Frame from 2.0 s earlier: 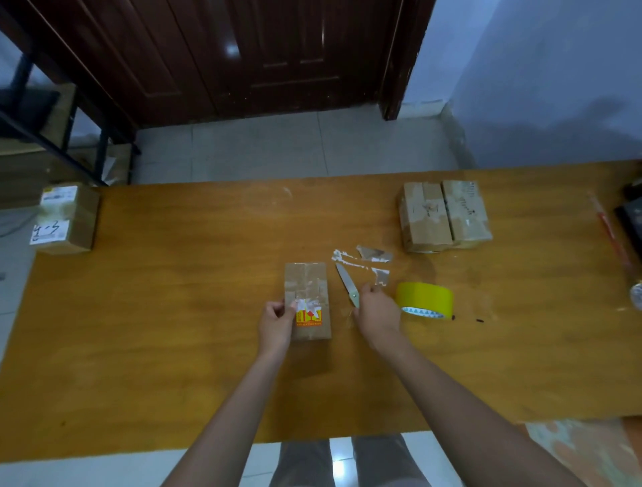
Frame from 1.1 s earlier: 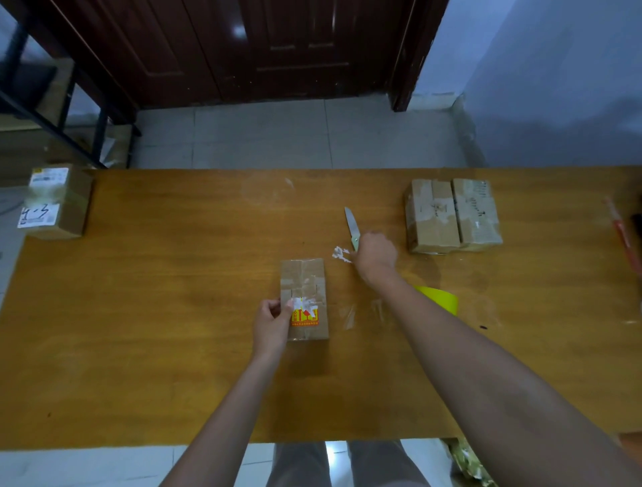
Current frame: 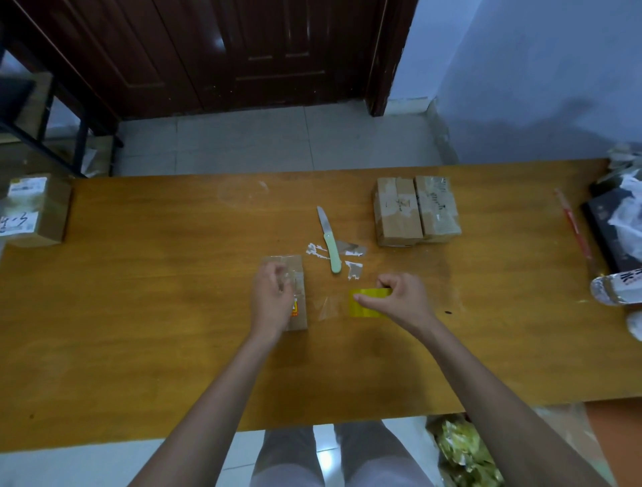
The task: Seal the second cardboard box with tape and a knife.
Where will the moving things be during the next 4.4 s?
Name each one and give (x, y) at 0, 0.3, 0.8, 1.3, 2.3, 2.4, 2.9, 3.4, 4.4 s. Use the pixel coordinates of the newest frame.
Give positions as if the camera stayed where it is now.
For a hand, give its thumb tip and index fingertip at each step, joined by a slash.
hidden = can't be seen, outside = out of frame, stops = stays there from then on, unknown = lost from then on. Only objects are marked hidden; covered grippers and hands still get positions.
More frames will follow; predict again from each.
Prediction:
cardboard box with red and yellow sticker: (291, 291) (291, 291) (291, 291) (291, 291) (396, 310) (392, 308) (392, 308) (392, 308) (382, 312)
yellow tape roll: (372, 302) (374, 308) (421, 284) (317, 323) (439, 340) (444, 339) (475, 298) (452, 298) (418, 304)
left hand: (289, 281)/(291, 269) (323, 303)/(345, 285) (312, 291)/(326, 283) (236, 323)/(247, 286) (358, 347)/(366, 307) (354, 340)/(358, 315) (363, 311)/(366, 307) (358, 302)/(356, 289) (361, 311)/(356, 303)
right hand: (356, 298)/(386, 302) (362, 303)/(395, 309) (414, 269)/(432, 281) (304, 297)/(303, 302) (422, 316)/(431, 316) (430, 314)/(437, 318) (462, 290)/(481, 296) (439, 289)/(461, 293) (408, 297)/(427, 304)

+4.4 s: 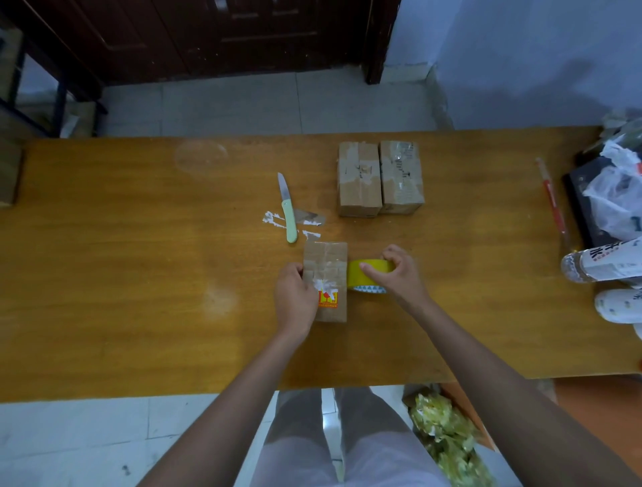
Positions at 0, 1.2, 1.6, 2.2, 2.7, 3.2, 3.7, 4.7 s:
cardboard box with red and yellow sticker: (326, 281) (279, 292) (287, 293) (252, 282) stops
yellow tape roll: (369, 275) (325, 284) (328, 285) (399, 267) (373, 262) stops
knife with pale green handle: (288, 208) (288, 208) (288, 208) (288, 208) (288, 208) (288, 207) (279, 289) (270, 289)
left hand: (309, 280)/(307, 272) (293, 288)/(242, 270) (272, 252)/(271, 260) (233, 242)/(231, 251) (234, 242)/(232, 254) (236, 242)/(233, 249) stops
right hand: (358, 267)/(378, 275) (316, 303)/(331, 276) (346, 300)/(340, 278) (422, 272)/(410, 254) (303, 235)/(319, 223) (290, 222)/(297, 216) (280, 304)/(284, 314) (275, 304)/(282, 314)

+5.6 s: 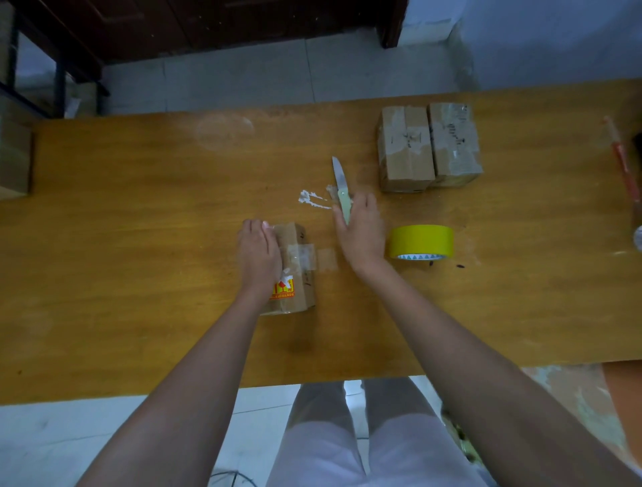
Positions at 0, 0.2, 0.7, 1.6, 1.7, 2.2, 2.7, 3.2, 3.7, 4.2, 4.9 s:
cardboard box with red and yellow sticker: (287, 268) (285, 269) (280, 270) (330, 251) (343, 248) (364, 245) (370, 251) (383, 251) (377, 254) (377, 243) (299, 266)
knife with pale green handle: (343, 192) (369, 187) stops
left hand: (262, 224)/(271, 236) (261, 224)/(270, 236) (254, 224)/(265, 237) (321, 223)/(319, 228) (335, 223)/(336, 228) (340, 214)/(349, 228) (348, 217)/(349, 238) (356, 209)/(364, 223) (335, 219)/(371, 231) (370, 223)/(365, 225) (266, 251)/(291, 258)
right hand: (332, 211)/(343, 208) (307, 248)/(309, 249) (304, 251)/(305, 261) (340, 241)/(339, 240) (347, 233)/(346, 237) (382, 216)/(372, 241) (395, 216)/(380, 256) (419, 217)/(372, 226) (416, 215)/(371, 230) (387, 225)/(376, 225) (418, 226)/(430, 216)

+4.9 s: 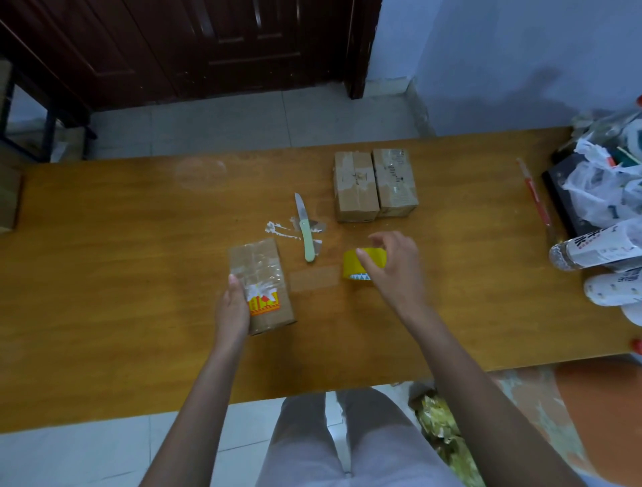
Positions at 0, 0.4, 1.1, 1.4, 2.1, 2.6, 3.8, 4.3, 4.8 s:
cardboard box with red and yellow sticker: (262, 286) (259, 295) (254, 294) (256, 294) (254, 295) (309, 283) stops
yellow tape roll: (365, 264) (361, 264) (351, 273) (349, 278) (352, 267) (349, 235) (384, 259) stops
left hand: (231, 274)/(255, 280) (232, 286)/(247, 297) (237, 284)/(229, 288) (240, 274)/(218, 275) (245, 274)/(241, 279) (296, 256)/(282, 252) (258, 280)/(249, 276) (264, 283)/(257, 281) (278, 282)/(270, 281)
right hand: (359, 248)/(370, 240) (344, 254)/(366, 257) (338, 262)/(373, 267) (338, 262)/(373, 272) (345, 242)/(377, 259) (342, 211)/(385, 226) (373, 246)/(405, 252) stops

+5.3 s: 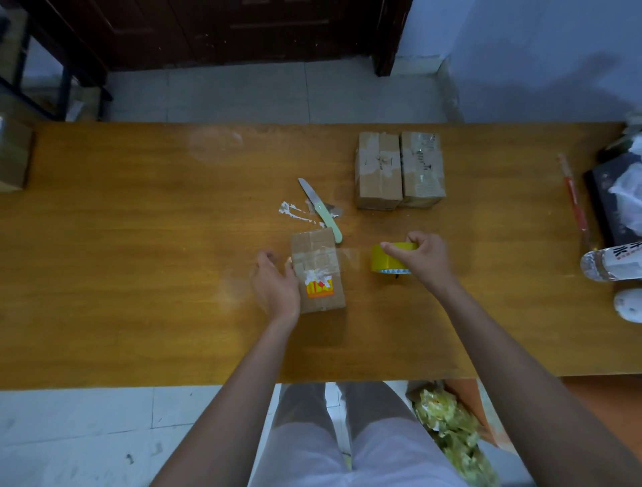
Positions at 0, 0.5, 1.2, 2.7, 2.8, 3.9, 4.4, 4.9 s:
cardboard box with red and yellow sticker: (318, 270) (326, 267) (318, 262) (278, 218) (279, 215) hidden (302, 221) (317, 225)
yellow tape roll: (394, 258) (401, 265) (408, 259) (384, 226) (379, 223) (354, 221) (350, 225) (361, 219)
left hand: (287, 267)/(271, 257) (356, 278)/(300, 259) (338, 283)/(283, 259) (281, 236)/(294, 225) (272, 229)/(296, 217) unknown
right hand: (383, 245)/(414, 253) (390, 251)/(423, 260) (391, 271)/(412, 241) (408, 230)/(398, 216) (402, 227)/(393, 212) (375, 228)/(365, 202) (380, 229)/(367, 207) (375, 225)/(370, 192)

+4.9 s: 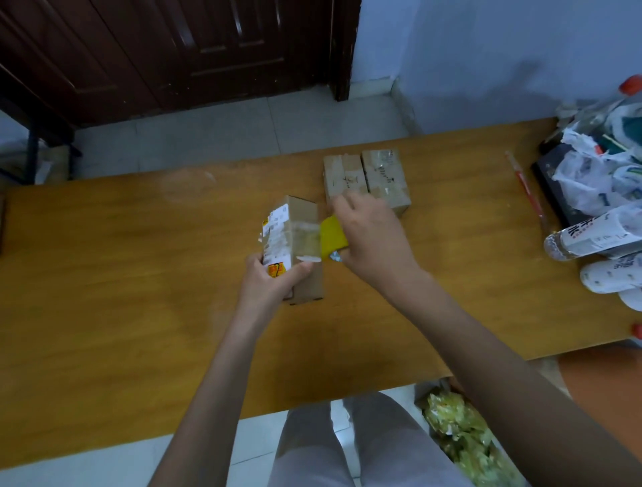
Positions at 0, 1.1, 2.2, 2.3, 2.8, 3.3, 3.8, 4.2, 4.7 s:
cardboard box with red and yellow sticker: (293, 248) (262, 225) (271, 211) (272, 210) (285, 212) (293, 218) (292, 231) (286, 236) (256, 228)
yellow tape roll: (333, 237) (356, 218) (326, 226) (327, 225) (330, 238) (393, 214) (332, 219) (337, 207) (356, 212)
left hand: (313, 264)/(276, 256) (271, 246)/(280, 238) unknown
right hand: (347, 240)/(338, 211) (386, 216)/(371, 200) (362, 212)/(337, 198) (361, 210)/(336, 198) (353, 203)/(336, 195) (349, 203)/(338, 201) (348, 224)/(341, 189) (360, 213)/(362, 190) (387, 208)/(383, 179)

